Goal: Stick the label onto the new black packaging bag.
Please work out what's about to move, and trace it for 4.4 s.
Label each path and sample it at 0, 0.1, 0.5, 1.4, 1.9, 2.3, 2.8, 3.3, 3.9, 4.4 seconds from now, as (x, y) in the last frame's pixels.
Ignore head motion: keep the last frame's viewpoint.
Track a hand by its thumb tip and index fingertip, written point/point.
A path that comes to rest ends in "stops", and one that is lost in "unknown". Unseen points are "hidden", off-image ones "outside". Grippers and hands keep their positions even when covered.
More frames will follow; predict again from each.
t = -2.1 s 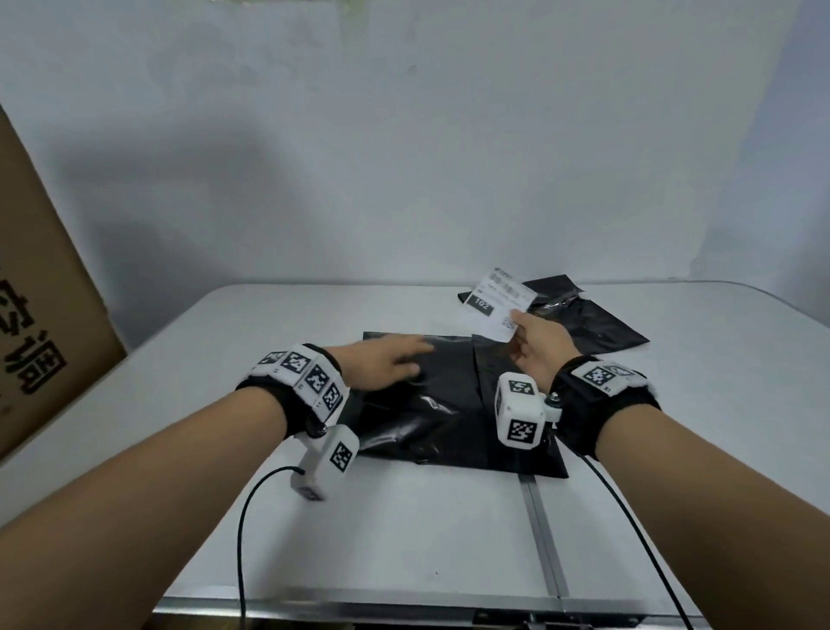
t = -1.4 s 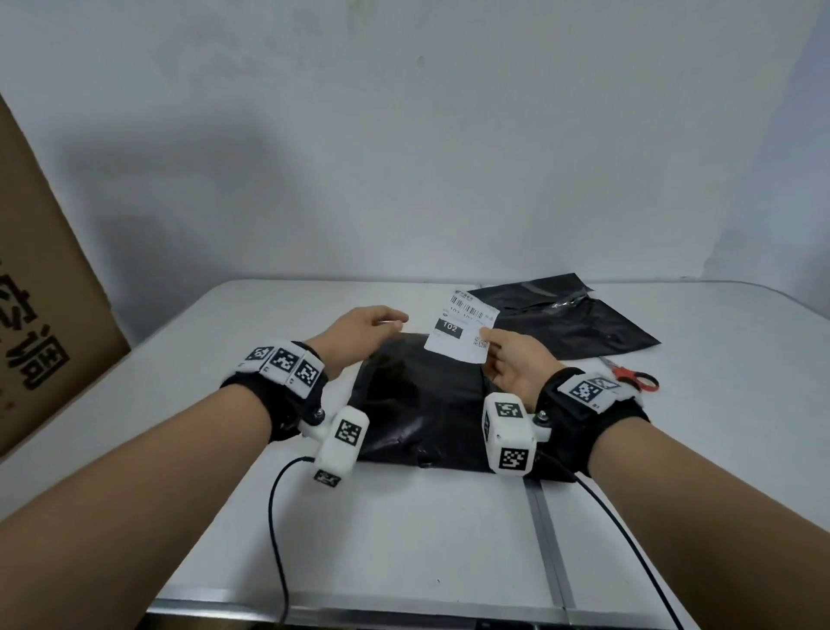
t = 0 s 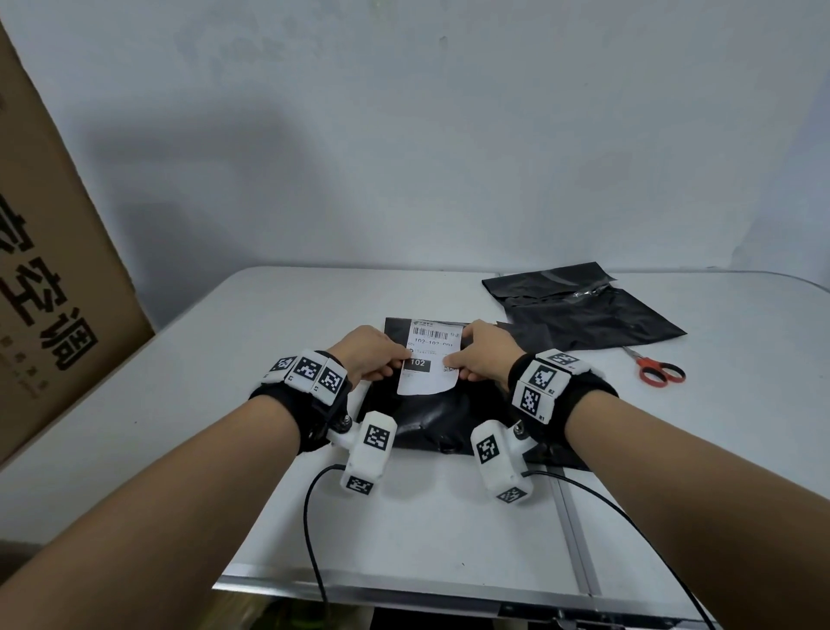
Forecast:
flat black packaging bag: (460, 396) (460, 396) (460, 396) (460, 396) (460, 396) (460, 396) (473, 386) (483, 384) (486, 378) (486, 378)
left hand: (411, 353)/(404, 359) (411, 355)/(403, 360) (413, 357)/(399, 366) (399, 370)/(433, 377) (419, 368)/(431, 361) (423, 361)/(411, 332) (421, 400)/(411, 353) (424, 428)/(410, 352) (408, 436)/(396, 356) (408, 439)/(395, 359)
right hand: (447, 361)/(457, 350) (446, 364)/(455, 351) (451, 366)/(469, 337) (449, 367)/(441, 353) (451, 367)/(443, 353) (457, 368)/(448, 364) (462, 392)/(432, 373) (496, 431)/(474, 415) (433, 374)/(407, 370) (438, 411)/(408, 408)

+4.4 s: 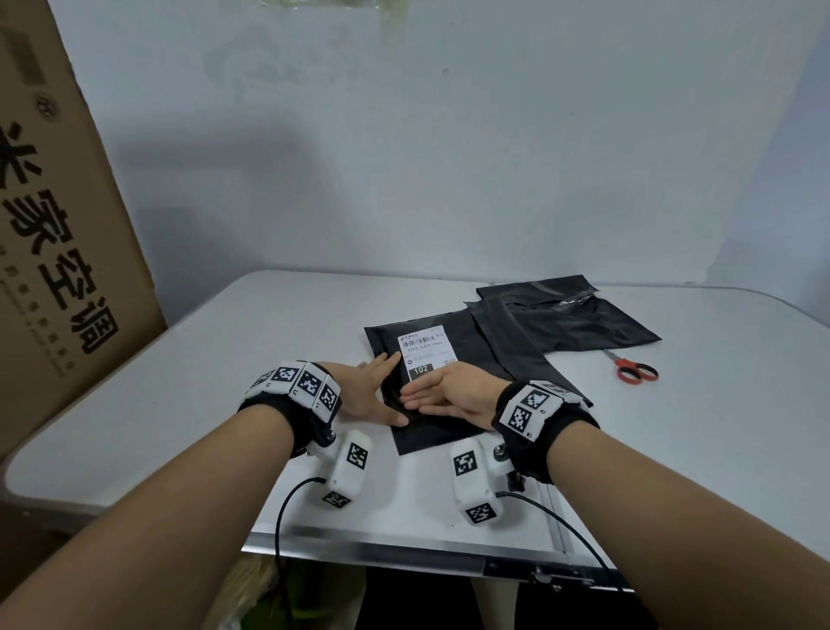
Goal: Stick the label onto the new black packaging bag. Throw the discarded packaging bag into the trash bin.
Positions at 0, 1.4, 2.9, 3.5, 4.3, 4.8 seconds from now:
torn black packaging bag: (568, 316) (568, 316) (549, 311) (560, 317) (532, 324) (544, 306)
left hand: (405, 423)/(395, 352) (433, 401)/(419, 334) (477, 296)/(479, 290) (525, 288)/(531, 286) (514, 291)/(526, 299) (531, 291)/(542, 283)
right hand: (433, 399)/(405, 396) (461, 350)/(445, 348) (592, 308)/(581, 302) (618, 319)/(623, 320) (555, 319)/(541, 280) (564, 295)/(559, 293)

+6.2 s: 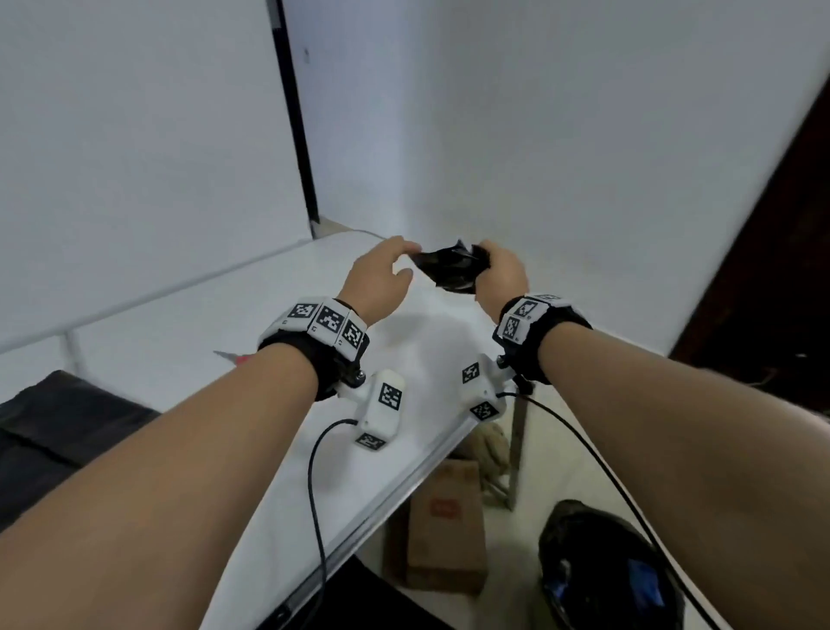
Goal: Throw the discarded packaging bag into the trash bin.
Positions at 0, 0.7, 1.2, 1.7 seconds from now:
torn black packaging bag: (453, 266) (626, 478) (593, 547) (581, 569)
left hand: (400, 269)/(415, 248) (619, 417)/(641, 420) (568, 471)/(585, 476) (555, 474)/(564, 481)
right hand: (485, 277)/(461, 258) (659, 487)/(647, 471) (606, 562)/(608, 550) (585, 599)/(597, 604)

